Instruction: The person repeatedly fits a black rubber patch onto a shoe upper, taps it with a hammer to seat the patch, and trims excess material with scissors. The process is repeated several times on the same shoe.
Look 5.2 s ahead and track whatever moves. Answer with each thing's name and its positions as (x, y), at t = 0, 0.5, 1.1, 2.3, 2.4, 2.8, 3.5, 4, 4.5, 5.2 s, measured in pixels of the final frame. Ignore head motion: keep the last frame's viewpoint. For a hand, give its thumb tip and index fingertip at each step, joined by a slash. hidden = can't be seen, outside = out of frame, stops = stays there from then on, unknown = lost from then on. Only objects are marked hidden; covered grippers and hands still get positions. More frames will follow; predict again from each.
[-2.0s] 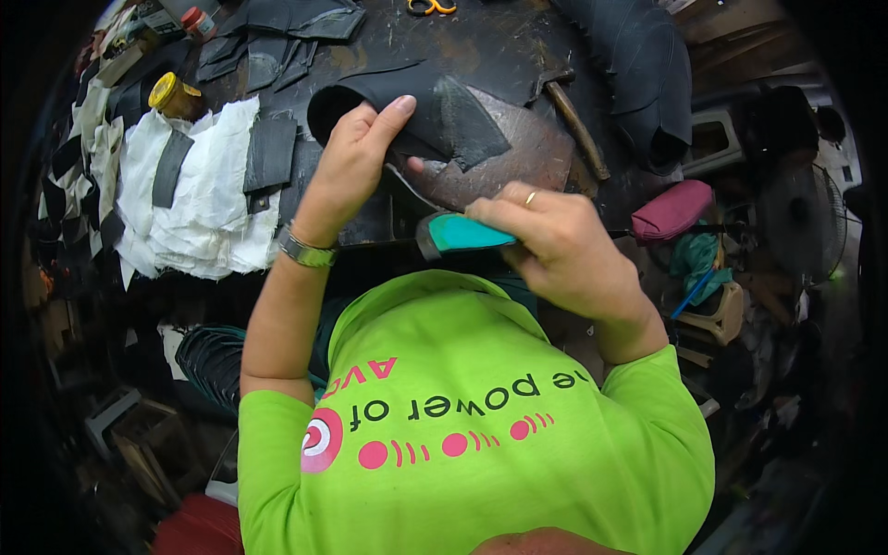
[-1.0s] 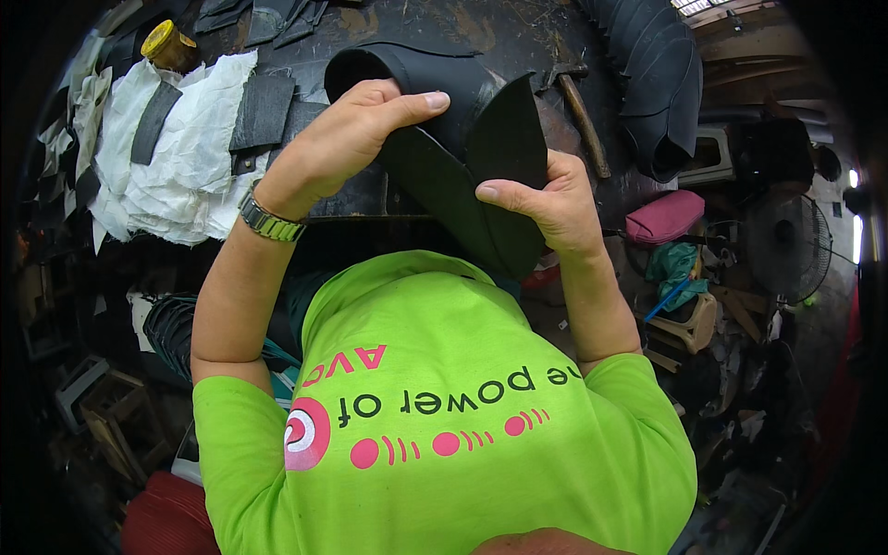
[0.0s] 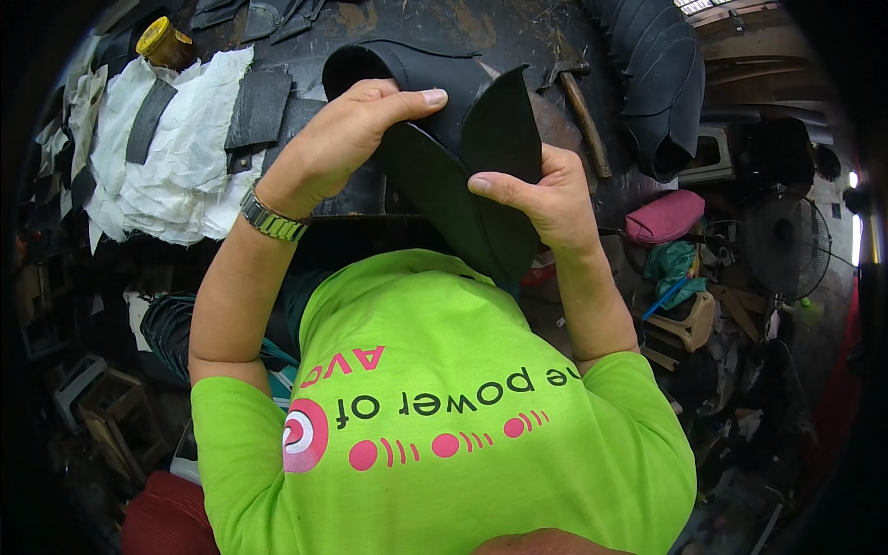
black shoe upper with teal lining: (447, 150) (447, 148) (452, 154) (443, 151) (443, 151) (445, 156) (439, 158) (434, 155) (428, 156) (416, 160)
left hand: (446, 102)/(423, 123) (465, 136)/(457, 131) (447, 175)/(431, 146) (447, 188)/(447, 152) (449, 186)/(449, 149) (457, 186)/(440, 130) (411, 176)/(387, 151) (407, 173)/(392, 143) (396, 166)/(378, 140) (377, 151)/(361, 147)
right hand: (475, 183)/(476, 167) (473, 176)/(474, 160) (493, 154)/(524, 142) (487, 122)/(487, 125) (487, 121)/(485, 121) (488, 123)/(467, 115) (459, 134)/(442, 139) (450, 141)/(438, 131) (428, 172)/(425, 145) (419, 177)/(412, 143)

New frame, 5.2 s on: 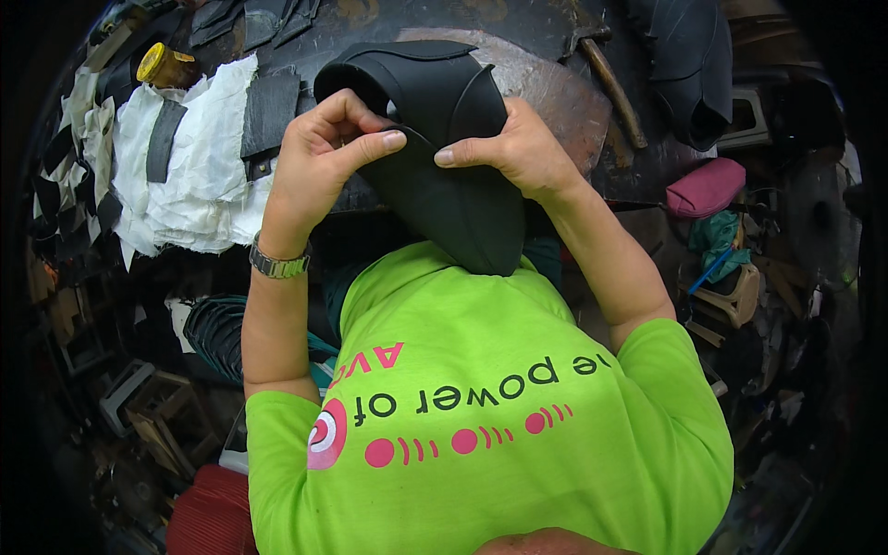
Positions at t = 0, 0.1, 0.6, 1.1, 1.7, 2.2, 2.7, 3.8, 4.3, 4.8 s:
black shoe upper with teal lining: (437, 146) (438, 145) (471, 102) (456, 104) (458, 113) (464, 115) (461, 114) (486, 104) (492, 108) (525, 107)
wooden-handled hammer: (609, 83) (609, 83) (609, 83) (609, 83) (647, 40) (532, 126) (521, 130) (514, 115) (596, 96) (566, 130)
left hand: (394, 141)/(378, 139) (396, 138)/(384, 134) (409, 165)/(418, 140) (418, 179)/(452, 144) (412, 182)/(456, 147) (420, 184)/(457, 148) (407, 181)/(418, 132) (379, 109)/(394, 69) (395, 99)/(418, 61) (419, 77)/(448, 47)
right hand: (442, 164)/(432, 128) (442, 166)/(429, 127) (503, 183)/(481, 129) (540, 145)/(497, 117) (655, 73)/(652, 38) (560, 154)/(558, 103) (530, 174)/(529, 138) (522, 143)/(521, 107) (565, 142)/(567, 105) (569, 168)/(575, 135)

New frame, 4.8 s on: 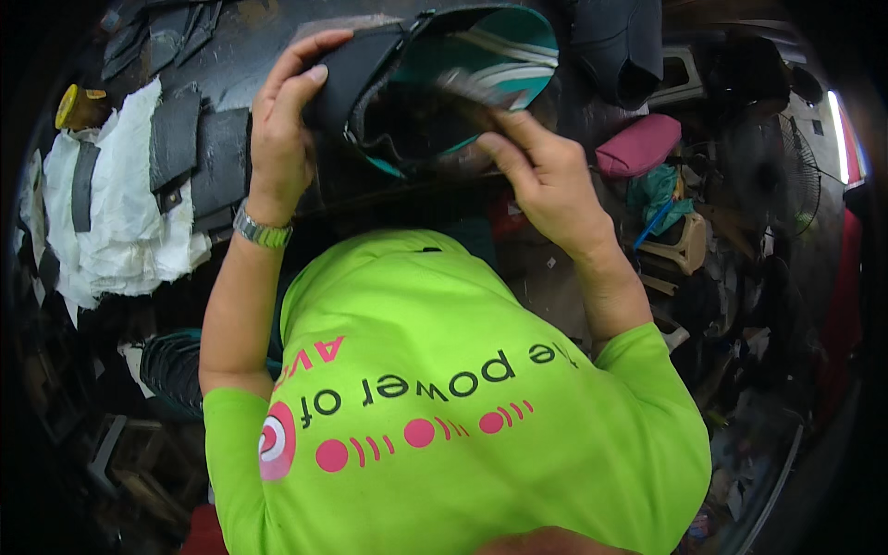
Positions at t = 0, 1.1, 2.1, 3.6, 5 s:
black shoe upper with teal lining: (430, 86) (440, 85) (429, 83) (430, 87) (358, 82)
wooden-handled hammer: (472, 104) (543, 104) (447, 108) (436, 123) (474, 22)
left hand: (313, 73)/(343, 35) (347, 48)/(370, 35) (326, 41)/(351, 36) (330, 43)/(351, 37) (265, 168)/(268, 151)
right hand: (484, 143)/(488, 108) (500, 148)/(501, 118) (468, 137)/(462, 100) (489, 143)/(476, 108) (368, 207)/(368, 143)

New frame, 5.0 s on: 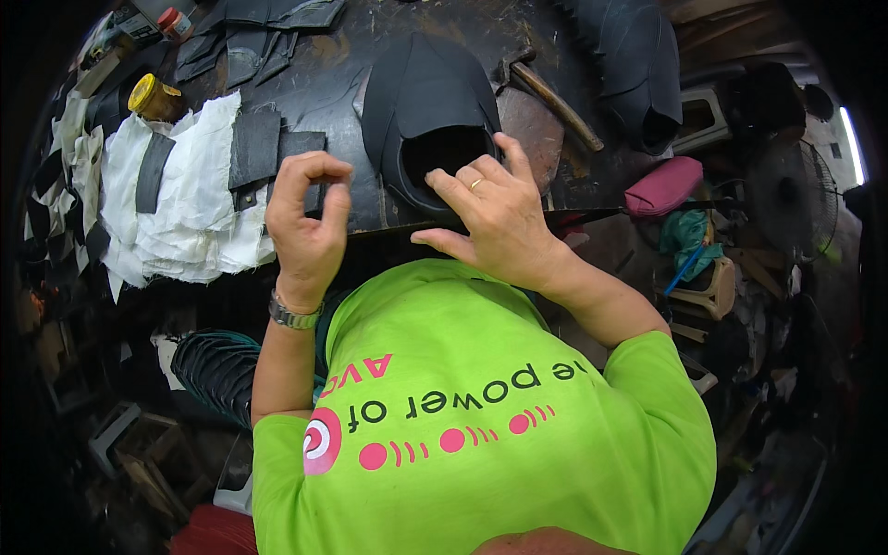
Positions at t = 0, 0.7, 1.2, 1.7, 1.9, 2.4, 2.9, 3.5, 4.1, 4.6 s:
black shoe upper with teal lining: (430, 122) (660, 109) (656, 90) (647, 97) stops
left hand: (341, 186)/(347, 170) (380, 208)/(391, 196) (406, 212)/(419, 204) (419, 184)/(428, 177) (424, 191)/(430, 183) (432, 205)/(439, 194) (431, 202)/(437, 191) (430, 197)/(435, 187) (442, 190)/(444, 177) (441, 186)/(442, 177)
right hand: (427, 230)/(432, 174) (639, 173)/(650, 162) (630, 154)/(647, 136) (512, 62)/(516, 55) outside outside outside outside outside (290, 27)/outside

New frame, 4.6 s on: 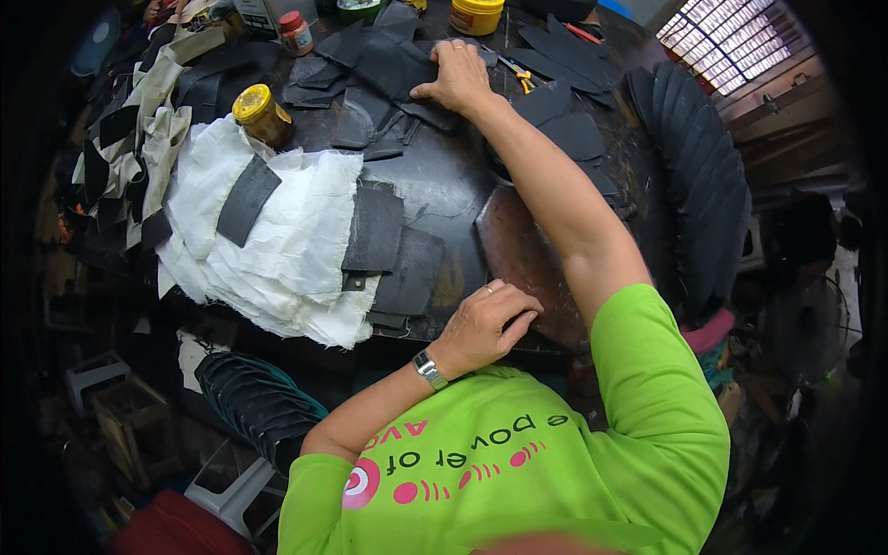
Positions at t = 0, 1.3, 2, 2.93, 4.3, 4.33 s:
stack of black cut toe panels: (566, 132) (566, 132) (538, 141) (545, 142) stops
black V-shaped toe panel: hidden hidden (538, 133) (555, 123) (570, 331) (570, 330)
black stitched heel panel: (388, 67) (344, 77) (489, 217) (503, 222) (511, 213) (511, 213)
long curved black panel: hidden (332, 113) (343, 130) stops
left hand: (529, 316)/(532, 309) (495, 274)/(474, 232) (526, 294)/(509, 278) (520, 264)/(466, 191) (520, 308)/(531, 278) (520, 307)/(531, 277)
right hand: (414, 91)/(431, 57) (423, 117)/(426, 99) (558, 142)/(594, 124) (607, 114)/(612, 99) (577, 278)/(567, 262) (576, 276)/(567, 262)

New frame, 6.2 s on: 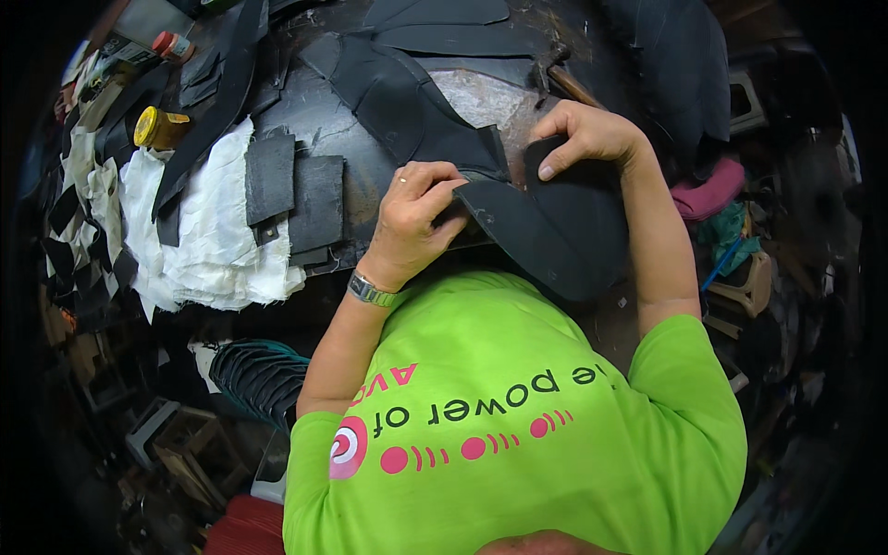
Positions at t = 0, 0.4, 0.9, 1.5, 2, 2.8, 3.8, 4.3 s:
left hand: (460, 212)/(462, 189) (466, 216)/(471, 194) (485, 222)/(494, 193) (483, 230)/(480, 209) (479, 229)/(479, 207) (470, 218)/(467, 205) (450, 195)/(452, 176) (245, 118)/(216, 83)

